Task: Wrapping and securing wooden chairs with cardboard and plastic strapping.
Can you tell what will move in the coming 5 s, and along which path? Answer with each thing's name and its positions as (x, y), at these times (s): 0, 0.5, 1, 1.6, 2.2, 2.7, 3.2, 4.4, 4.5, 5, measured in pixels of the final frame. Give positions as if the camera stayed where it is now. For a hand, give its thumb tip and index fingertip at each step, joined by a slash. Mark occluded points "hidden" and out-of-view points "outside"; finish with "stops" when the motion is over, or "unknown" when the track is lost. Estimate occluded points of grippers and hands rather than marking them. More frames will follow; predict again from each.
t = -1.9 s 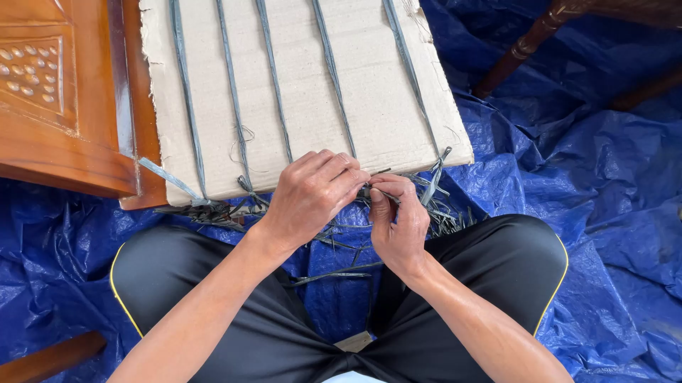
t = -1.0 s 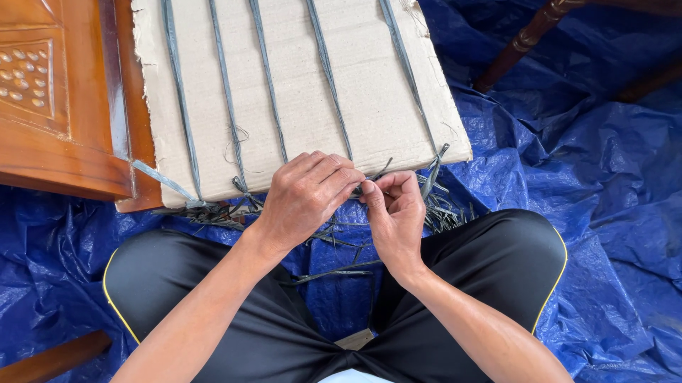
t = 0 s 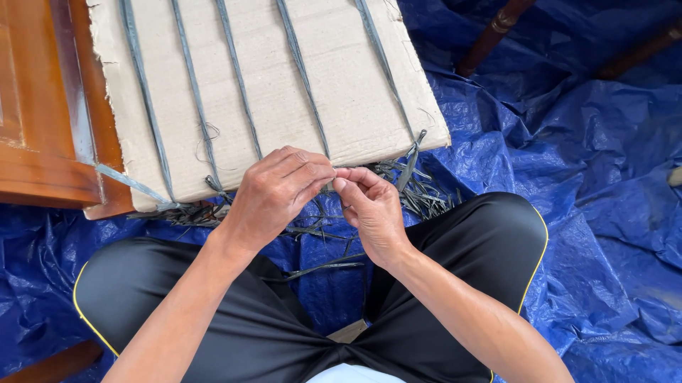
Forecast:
knotted grey plastic strap: (306, 85) (306, 86) (306, 87) (302, 83) (300, 80) (297, 82) (303, 86) (268, 47) stops
left hand: (326, 184)/(329, 172) (327, 191)/(327, 177) (325, 187)/(325, 178) (318, 167)/(320, 163) (320, 174)/(326, 160) (334, 176)/(333, 166) (325, 185)/(323, 160) (320, 269)/(313, 250) (318, 265)/(312, 246) (315, 256)/(306, 237)
right hand: (338, 181)/(334, 176) (341, 175)/(334, 187) (345, 175)/(341, 184) (350, 173)/(348, 177) (348, 194)/(354, 195) (360, 189)/(364, 195) (373, 177)/(357, 201) (402, 181)/(403, 167) (400, 183)/(403, 170) (383, 185)/(404, 186)

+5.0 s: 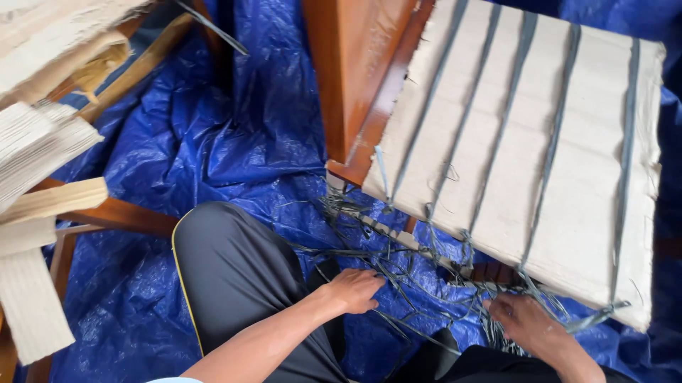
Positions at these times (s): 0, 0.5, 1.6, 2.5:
left hand: (375, 306)/(378, 284) (369, 307)/(372, 288) (332, 266)/(333, 252) (82, 46)/(98, 67)
right hand: (485, 305)/(499, 321) (464, 296)/(469, 296) (457, 290)/(459, 290) (453, 292)/(458, 292)

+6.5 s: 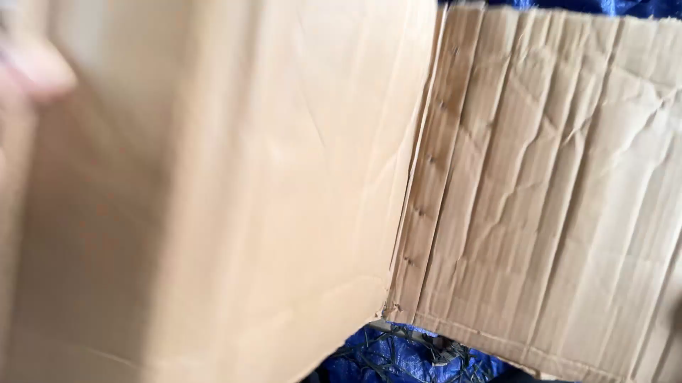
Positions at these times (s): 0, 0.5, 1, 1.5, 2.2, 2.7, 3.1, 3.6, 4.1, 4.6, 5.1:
large folded brown cardboard sheet: (373, 170) (251, 242) (302, 40) outside outside outside outside outside outside (310, 2) (311, 23)

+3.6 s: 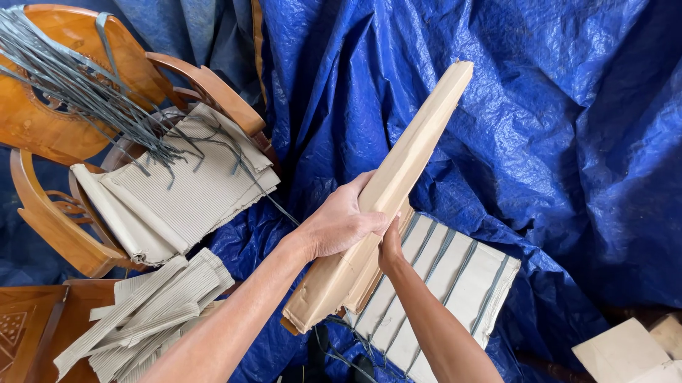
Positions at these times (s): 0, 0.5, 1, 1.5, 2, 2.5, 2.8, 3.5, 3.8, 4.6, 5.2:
wooden chair with cardboard-wrapped seat: (437, 287) (437, 287) (437, 287) (437, 287) (437, 287) (435, 314) (439, 318) (454, 305) (459, 288) (481, 306) (460, 307)
large folded brown cardboard sheet: (389, 197) (389, 197) (380, 198) (378, 215) (423, 254) (450, 265) (463, 266) (422, 249) (399, 238) (439, 273) (415, 262)
left hand: (384, 224)/(383, 173) (380, 228)/(380, 172) (375, 225)/(380, 174) (374, 229)/(382, 180) (385, 237)/(389, 186) (394, 244)/(398, 195) (401, 246)/(404, 199) (360, 242)/(358, 182) (335, 241)/(325, 189) (385, 262)/(381, 207) (395, 265)/(393, 206)
right hand: (401, 212)/(381, 208) (391, 226)/(375, 228) (379, 244)/(369, 245) (358, 300)/(345, 305) (403, 382)/outside (458, 374)/outside (461, 380)/outside (484, 373)/(486, 382) (496, 351)/(507, 362) (470, 347)/(498, 343) (412, 275)/(418, 234)

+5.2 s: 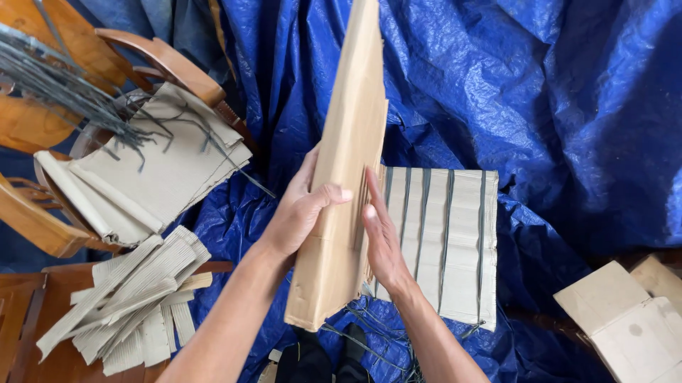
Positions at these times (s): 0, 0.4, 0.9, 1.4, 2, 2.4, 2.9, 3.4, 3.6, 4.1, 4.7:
large folded brown cardboard sheet: (346, 176) (378, 161) (392, 158) (392, 163) (389, 169) (389, 170) (396, 165) (242, 241) stops
long grey plastic strapping strands: (362, 345) (362, 345) (362, 345) (362, 345) (362, 345) (362, 345) (362, 345) (362, 345) (362, 345) (362, 345) (359, 325)
left hand: (344, 194)/(341, 142) (322, 185)/(344, 155) (332, 200)/(353, 198) (337, 202)/(353, 211) (338, 203)/(353, 212) (336, 203)/(352, 211) (317, 215)/(342, 215) outside outside outside outside/(275, 380)
right hand: (369, 207)/(375, 171) (379, 206)/(362, 188) (381, 217)/(372, 205) (381, 227)/(379, 212) (377, 224)/(375, 204) (375, 224)/(375, 202) (390, 247)/(391, 220) (412, 335)/(414, 333) (416, 377)/(420, 377) (383, 359)/(398, 340) (351, 315)/(358, 304)

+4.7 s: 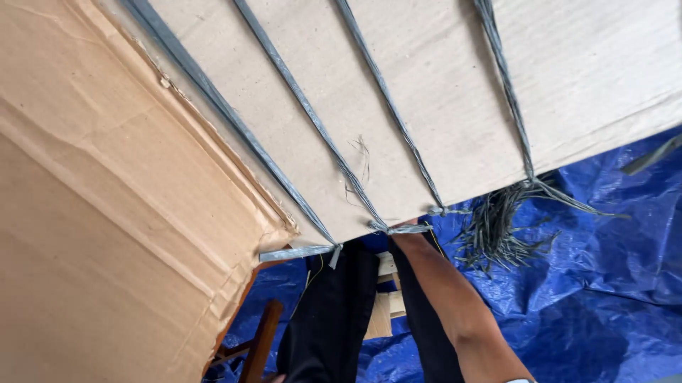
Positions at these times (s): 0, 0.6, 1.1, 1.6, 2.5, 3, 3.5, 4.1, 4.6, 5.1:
long grey plastic strapping strands: outside (330, 278) (367, 357) outside hidden hidden hidden hidden hidden hidden
left hand: (287, 365)/(274, 355) (280, 340)/(272, 337) (260, 359)/(253, 358) (290, 375)/(275, 353) outside outside unknown
right hand: (367, 205)/(372, 182) (338, 276)/(339, 266) (344, 218)/(343, 212) (416, 330)/(428, 326) unknown

